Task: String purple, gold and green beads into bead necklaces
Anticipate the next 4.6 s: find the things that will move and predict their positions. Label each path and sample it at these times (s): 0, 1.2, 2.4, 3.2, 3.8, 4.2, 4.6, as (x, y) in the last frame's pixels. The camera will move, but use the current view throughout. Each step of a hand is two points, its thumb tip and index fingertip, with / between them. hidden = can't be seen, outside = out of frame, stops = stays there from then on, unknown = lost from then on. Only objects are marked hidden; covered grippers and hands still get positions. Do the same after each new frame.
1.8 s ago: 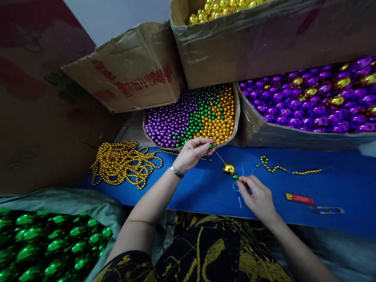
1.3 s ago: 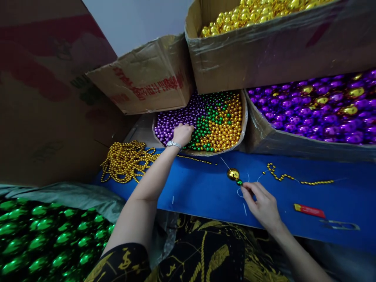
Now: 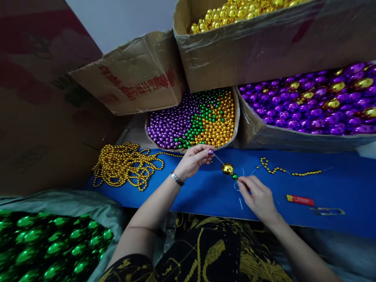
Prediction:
needle with thread: (222, 162) hidden hidden (323, 169) (335, 115) (222, 170) (220, 188)
large gold bead: (227, 169) (227, 182) (238, 173) (241, 177) stops
small green bead: (235, 177) hidden (247, 175) stops
small purple bead: (211, 152) hidden (233, 179) stops
large green bead: hidden hidden hidden hidden hidden (92, 199) (196, 169)
left hand: (210, 150)/(214, 149) (231, 177)/(233, 176) (233, 181)/(236, 170) (153, 190)/(156, 180) (113, 236)/(100, 240) (94, 206)/(98, 183) (187, 164)/(196, 163)
right hand: (239, 183)/(237, 181) (232, 184)/(227, 180) unknown

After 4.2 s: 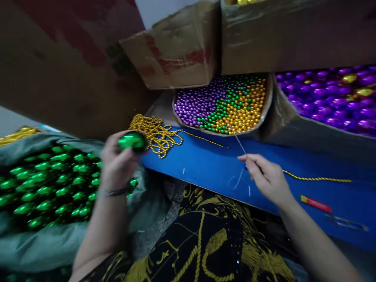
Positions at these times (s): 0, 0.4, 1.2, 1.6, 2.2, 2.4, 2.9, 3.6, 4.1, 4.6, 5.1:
needle with thread: (241, 146) (233, 165) (225, 165) (230, 167) (232, 167) (234, 167) (241, 150) (234, 147) (230, 148) (241, 165) (235, 171)
large green bead: (132, 143) (213, 144) (208, 142) (219, 151) (221, 154) (225, 154) (250, 159) (240, 156) (237, 156) (233, 157) (230, 162)
small gold bead: hidden hidden hidden hidden hidden hidden hidden (225, 134) (224, 137) (226, 146) (223, 153)
left hand: (135, 146)/(135, 134) (206, 138)/(214, 140) (205, 136)/(208, 138) (221, 154)/(218, 143) (224, 159)/(220, 146) (228, 163)/(224, 147) (238, 123)/(242, 123) (226, 132)/(228, 132) (224, 137)/(225, 135) (226, 146)/(225, 143) (224, 153)/(223, 150)
right hand: (246, 161)/(238, 158) (246, 180)/(240, 176) (237, 180)/(231, 175) (236, 174)/(232, 171) (237, 174)/(232, 170) (239, 173)/(233, 170) (256, 171)/(251, 170) (249, 172)/(244, 168) (246, 172)/(241, 167) (241, 171)/(237, 168) (237, 176)/(232, 175)

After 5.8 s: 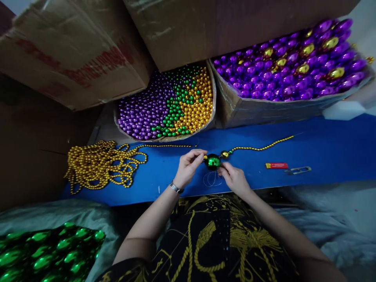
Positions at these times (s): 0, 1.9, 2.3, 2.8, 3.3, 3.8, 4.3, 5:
needle with thread: hidden outside (340, 114) (278, 129) (211, 158) (194, 164) (199, 161) (199, 163)
large green bead: (213, 162) hidden (209, 148) stops
small gold bead: (205, 157) hidden (215, 154) stops
large purple bead: hidden hidden hidden (254, 66) (187, 146) (173, 154) (171, 154) (176, 153)
left hand: (204, 155)/(206, 155) (216, 155)/(220, 140) (251, 85)/(259, 76) (255, 75)/(258, 63) (181, 140)/(184, 139) (171, 151)/(171, 147) (164, 148)/(172, 144) (169, 146)/(178, 145)
right hand: (221, 168)/(218, 168) outside (311, 136)/(301, 125) (272, 144)/(261, 138) (226, 172)/(218, 167) (210, 178)/(204, 175) (213, 176)/(208, 172) (214, 174)/(209, 171)

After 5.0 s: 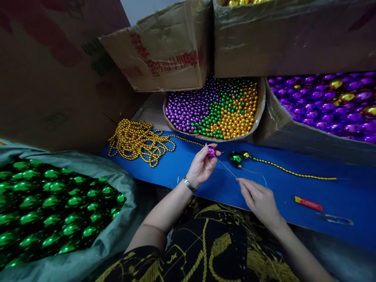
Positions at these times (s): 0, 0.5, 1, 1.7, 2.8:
needle with thread: (227, 169) (231, 171) (234, 173) (237, 174) (234, 161)
large purple bead: (211, 152) (219, 159) (221, 159) (226, 162) (242, 171)
left hand: (208, 144)/(215, 145) (223, 158)/(224, 151) (225, 162)/(224, 152) (236, 168)/(228, 156) (216, 134)/(220, 131)
right hand: (242, 185)/(236, 180) (241, 183)/(235, 178) (240, 184)/(235, 179) (245, 184)/(240, 179) (249, 181)/(244, 177)

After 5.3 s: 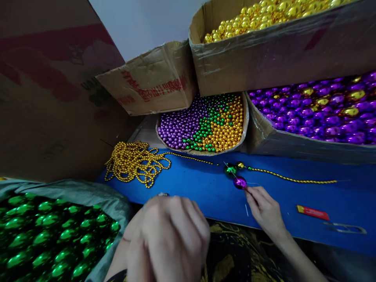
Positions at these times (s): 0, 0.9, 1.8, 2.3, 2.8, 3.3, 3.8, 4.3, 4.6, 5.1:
needle with thread: (231, 172) (230, 173) (215, 184) (235, 174) (245, 165) (243, 159) (248, 150) (249, 150) (256, 149) (272, 151)
large purple bead: (240, 183) (239, 183) (223, 197) (240, 187) (249, 175) (248, 171) (255, 160) (256, 161) (264, 162) (278, 163)
small green bead: hidden hidden hidden hidden hidden (231, 117) (241, 128) (246, 133) (260, 156) (275, 157)
right hand: (248, 194)/(243, 189) (246, 192)/(241, 188) (230, 206)/(225, 208) (243, 197)/(241, 204) (253, 184)/(248, 185) (252, 179)/(247, 180) (260, 171)/(255, 168) (262, 171)/(256, 169) (269, 170)/(262, 168) (285, 171)/(277, 171)

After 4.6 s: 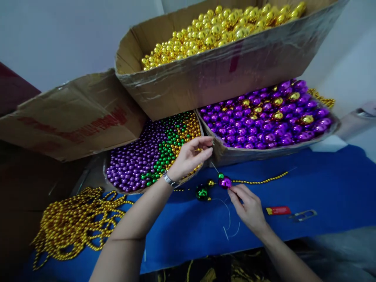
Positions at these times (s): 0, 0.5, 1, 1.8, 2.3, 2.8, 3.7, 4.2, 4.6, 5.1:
needle with thread: (216, 170) (231, 166) (239, 165) (205, 173) (204, 175) (218, 189) hidden hidden hidden hidden
large purple bead: (226, 183) (238, 178) (246, 177) (217, 182) (217, 183) (212, 185) (221, 186) (218, 185) (220, 183) (217, 186)
small green bead: (221, 176) (235, 172) (243, 171) (210, 177) (210, 178) (205, 181) (219, 181) (215, 178) (216, 177) (213, 179)
large gold bead: hidden hidden (275, 108) (183, 166) (184, 169) (190, 175) (214, 172) (209, 170) (211, 168) (208, 171)
left hand: (213, 152)/(214, 141) (273, 114)/(271, 111) (274, 113)/(277, 107) (181, 165)/(186, 158) (183, 169)/(188, 160) (190, 176)/(191, 167) (169, 156)/(171, 153) (166, 153)/(170, 151) (170, 152)/(172, 148) (148, 161)/(150, 160)
right hand: (231, 191)/(226, 190) (245, 186)/(239, 187) (252, 186)/(246, 185) (226, 191)/(222, 187) (228, 192)/(223, 187) (221, 193)/(218, 191) (221, 194)/(221, 193) (220, 193)/(220, 192) (221, 192)/(221, 192) (219, 195)/(220, 193)

